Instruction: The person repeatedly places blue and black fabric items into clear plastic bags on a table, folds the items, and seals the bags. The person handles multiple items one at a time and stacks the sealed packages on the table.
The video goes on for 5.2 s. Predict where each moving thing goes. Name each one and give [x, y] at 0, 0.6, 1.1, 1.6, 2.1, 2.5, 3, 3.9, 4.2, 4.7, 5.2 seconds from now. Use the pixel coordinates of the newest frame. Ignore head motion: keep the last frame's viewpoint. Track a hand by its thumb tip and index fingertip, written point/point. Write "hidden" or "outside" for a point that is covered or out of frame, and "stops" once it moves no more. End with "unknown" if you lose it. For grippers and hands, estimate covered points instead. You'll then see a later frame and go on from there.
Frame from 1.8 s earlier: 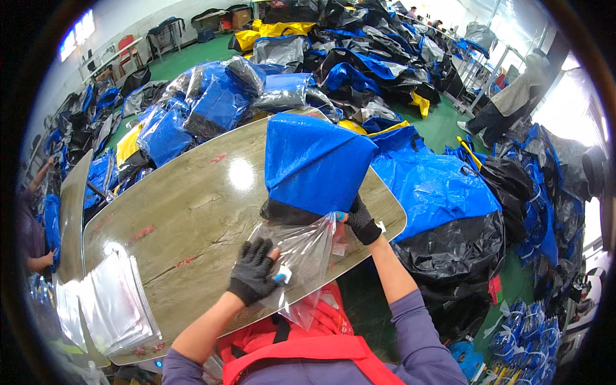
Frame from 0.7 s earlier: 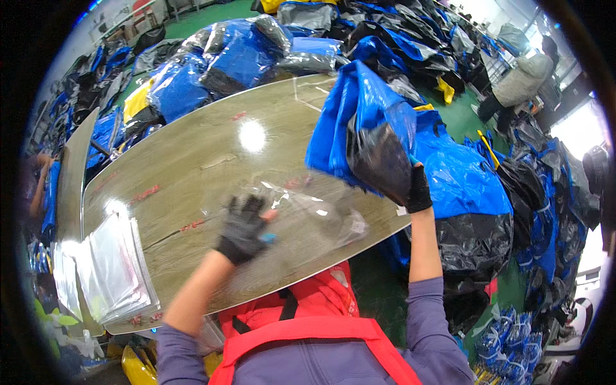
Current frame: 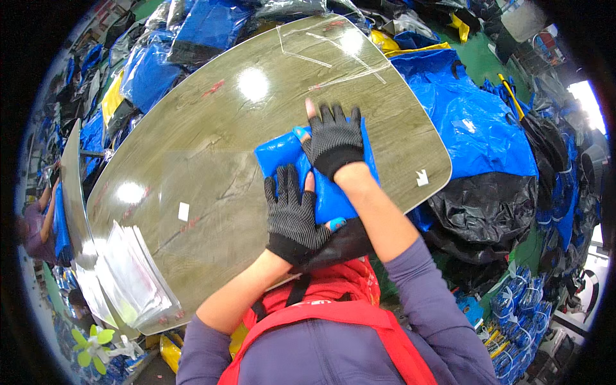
blue and black fabric bag: [322, 193] [327, 191] [373, 208] [340, 216] [265, 264] [271, 260] [275, 259] [282, 260] [284, 266] [292, 255] [282, 260]
clear plastic bag: [212, 202] [212, 202] [204, 186] [208, 194] [209, 195] [228, 164] [221, 172] [263, 171] [249, 202] [263, 168] [262, 174]
left hand: [340, 220]/[307, 171] [327, 209]/[308, 169] [261, 213]/[254, 195] [254, 194]/[253, 192] [225, 230]/[221, 227] [231, 245]/[212, 219] [210, 229]/[216, 220] [242, 256]/[231, 225] [265, 291]/[250, 258] [242, 246]/[231, 234] [221, 243]/[218, 227]
right hand: [305, 136]/[313, 104] [359, 201]/[370, 175] [411, 212]/[410, 192] [371, 215]/[373, 184] [279, 160]/[270, 171] [299, 184]/[294, 181] [304, 193]/[313, 198] [329, 243]/[330, 234] [321, 285]/[323, 244] [330, 264]/[339, 248] [320, 254]/[317, 224]

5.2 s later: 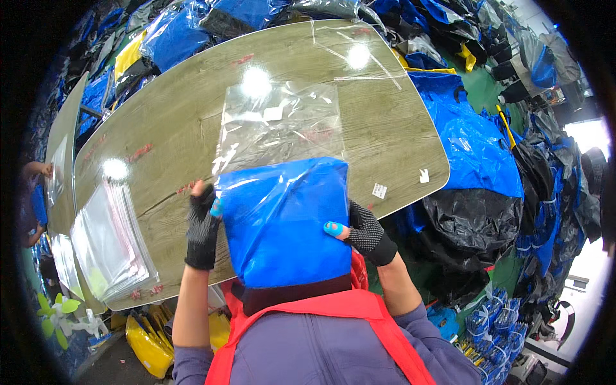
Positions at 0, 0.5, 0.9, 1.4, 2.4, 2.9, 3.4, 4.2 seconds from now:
blue and black fabric bag: [287, 233] [292, 229] [301, 234] [289, 235] [294, 229] [282, 213] [288, 242] [294, 241]
clear plastic bag: [281, 142] [293, 148] [294, 159] [283, 160] [293, 142] [276, 149] [290, 175] [291, 187]
left hand: [223, 206]/[220, 192] [268, 260]/[256, 244] [270, 250]/[254, 222] [241, 219]/[240, 201] [265, 241]/[260, 223] unknown
right hand: [332, 227]/[325, 202] [323, 251]/[328, 238] [337, 231]/[338, 204] [330, 274]/[330, 244] [325, 229]/[324, 219] [316, 280]/[305, 236] [335, 258]/[327, 228] [328, 232]/[324, 210]

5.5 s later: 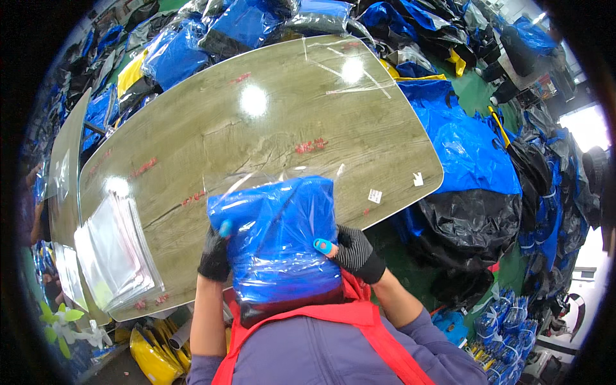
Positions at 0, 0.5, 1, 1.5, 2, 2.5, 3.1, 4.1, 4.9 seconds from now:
blue and black fabric bag: [279, 248] [279, 231] [279, 217] [287, 246] [293, 242] [290, 237] [357, 178] [282, 75] [290, 232]
clear plastic bag: [277, 236] [279, 226] [280, 222] [287, 256] [293, 247] [290, 237] [355, 163] [286, 58] [288, 216]
left hand: [228, 226]/[238, 212] [237, 251]/[235, 220] [213, 194]/[209, 164] [256, 210]/[238, 201] [247, 205]/[248, 196] [235, 189]/[238, 189] [226, 55]/[290, 53] [146, 69]/[165, 77] [226, 144]/[229, 146]
right hand: [313, 242]/[312, 225] [362, 176]/[325, 163] [320, 213]/[324, 142] [292, 240]/[299, 173] [307, 194]/[303, 166] [327, 172]/[318, 164] [307, 73]/[297, 88] [432, 41]/[407, 40] [274, 119]/[269, 117]

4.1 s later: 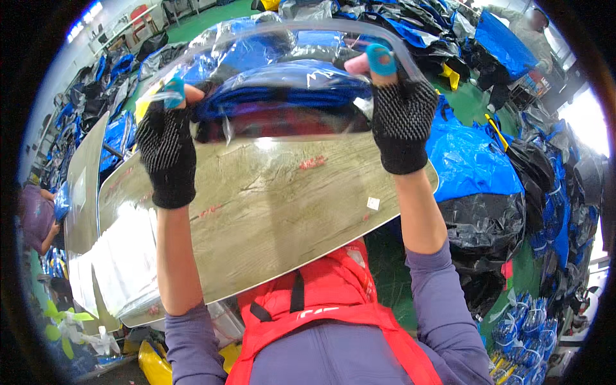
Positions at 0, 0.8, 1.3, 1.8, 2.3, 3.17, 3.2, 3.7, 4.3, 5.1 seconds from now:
blue and black fabric bag: [284, 101] [304, 248] [309, 247] [304, 250] [298, 249] [263, 61] stops
clear plastic bag: [286, 87] [301, 233] [306, 235] [300, 234] [299, 246] [263, 61] stops
blue and black fabric bag: [472, 183] [472, 183] [472, 183] [472, 183] [472, 183] [477, 178] [476, 172] [332, 158] [260, 154] [278, 181]
thin adhesive backing strip: hidden hidden [252, 169] [319, 157] [321, 139] [321, 139] [321, 139] hidden hidden hidden
left hand: [183, 91]/[196, 98] [239, 164]/[242, 167] [250, 176]/[254, 170] [226, 166]/[234, 169] [224, 221]/[233, 217] [209, 112]/[229, 106] [221, 112]/[243, 109] [154, 124]/[179, 116] [157, 245]/[145, 242] [370, 229]/[381, 205]
right hand: [369, 56]/[359, 60] [279, 140]/[275, 138] [252, 170]/[257, 162] [314, 135]/[316, 134] [341, 196]/[328, 188] [465, 156]/[465, 158] [476, 143]/[475, 143] [385, 298]/[354, 288] [395, 104]/[400, 102] [374, 76]/[382, 72]

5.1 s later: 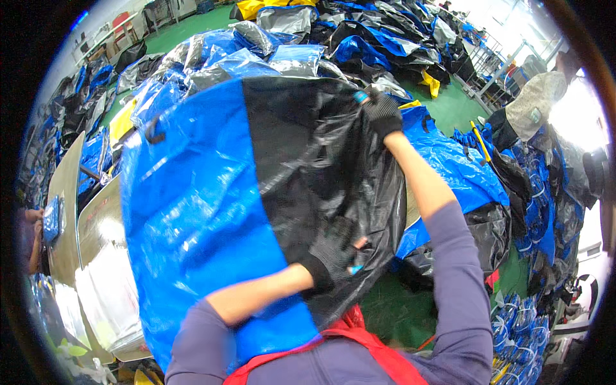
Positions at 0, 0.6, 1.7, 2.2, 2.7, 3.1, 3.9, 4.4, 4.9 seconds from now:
blue and black fabric bag: [255, 212] [248, 212] [269, 252] [272, 233] [283, 233] [269, 227] [256, 238] [272, 233] [285, 240]
left hand: [353, 263]/[363, 237] [364, 301]/[368, 292] [163, 224]/[155, 188] [262, 219]/[263, 190] [284, 212]/[278, 181] [234, 268]/[246, 239] [138, 313]/[120, 291] [293, 231]/[299, 202] [290, 270]/[301, 253]
right hand: [355, 99]/[364, 92] [281, 100]/[291, 95] [304, 199]/[301, 177] [310, 176]/[306, 143] [385, 298]/[364, 273] [331, 215]/[326, 206] [330, 218]/[337, 209] [333, 259]/[331, 241] [301, 200]/[314, 188]

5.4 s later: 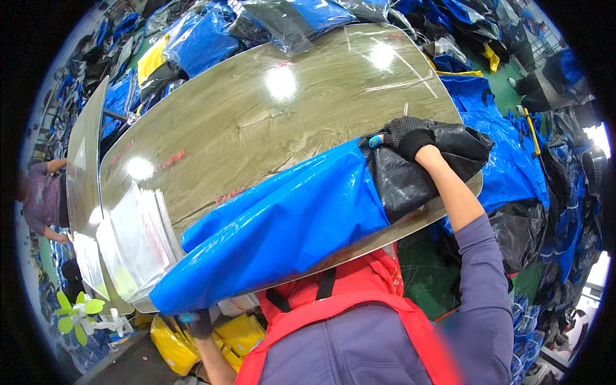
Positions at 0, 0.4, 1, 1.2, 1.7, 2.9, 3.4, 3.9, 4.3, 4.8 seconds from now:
blue and black fabric bag: [322, 207] [336, 203] [357, 199] [360, 195] [337, 200] [332, 216] [318, 229] [302, 218] [368, 182] [362, 175]
left hand: [177, 282]/[181, 281] [196, 239]/[173, 229] [379, 211]/[369, 162] [408, 210]/[400, 159] [410, 173]/[414, 151] [382, 206]/[378, 168] [210, 246]/[182, 233] [219, 288]/[228, 272] [404, 140]/[389, 136] [385, 166]/[390, 132]
right hand: [372, 137]/[387, 135] [393, 145]/[407, 140] [423, 150]/[433, 126] [442, 152]/[453, 135] [421, 201]/[433, 172] [386, 162]/[391, 140] [339, 210]/[341, 169] [311, 227]/[298, 205] [337, 198]/[317, 194] [345, 251]/[340, 237]

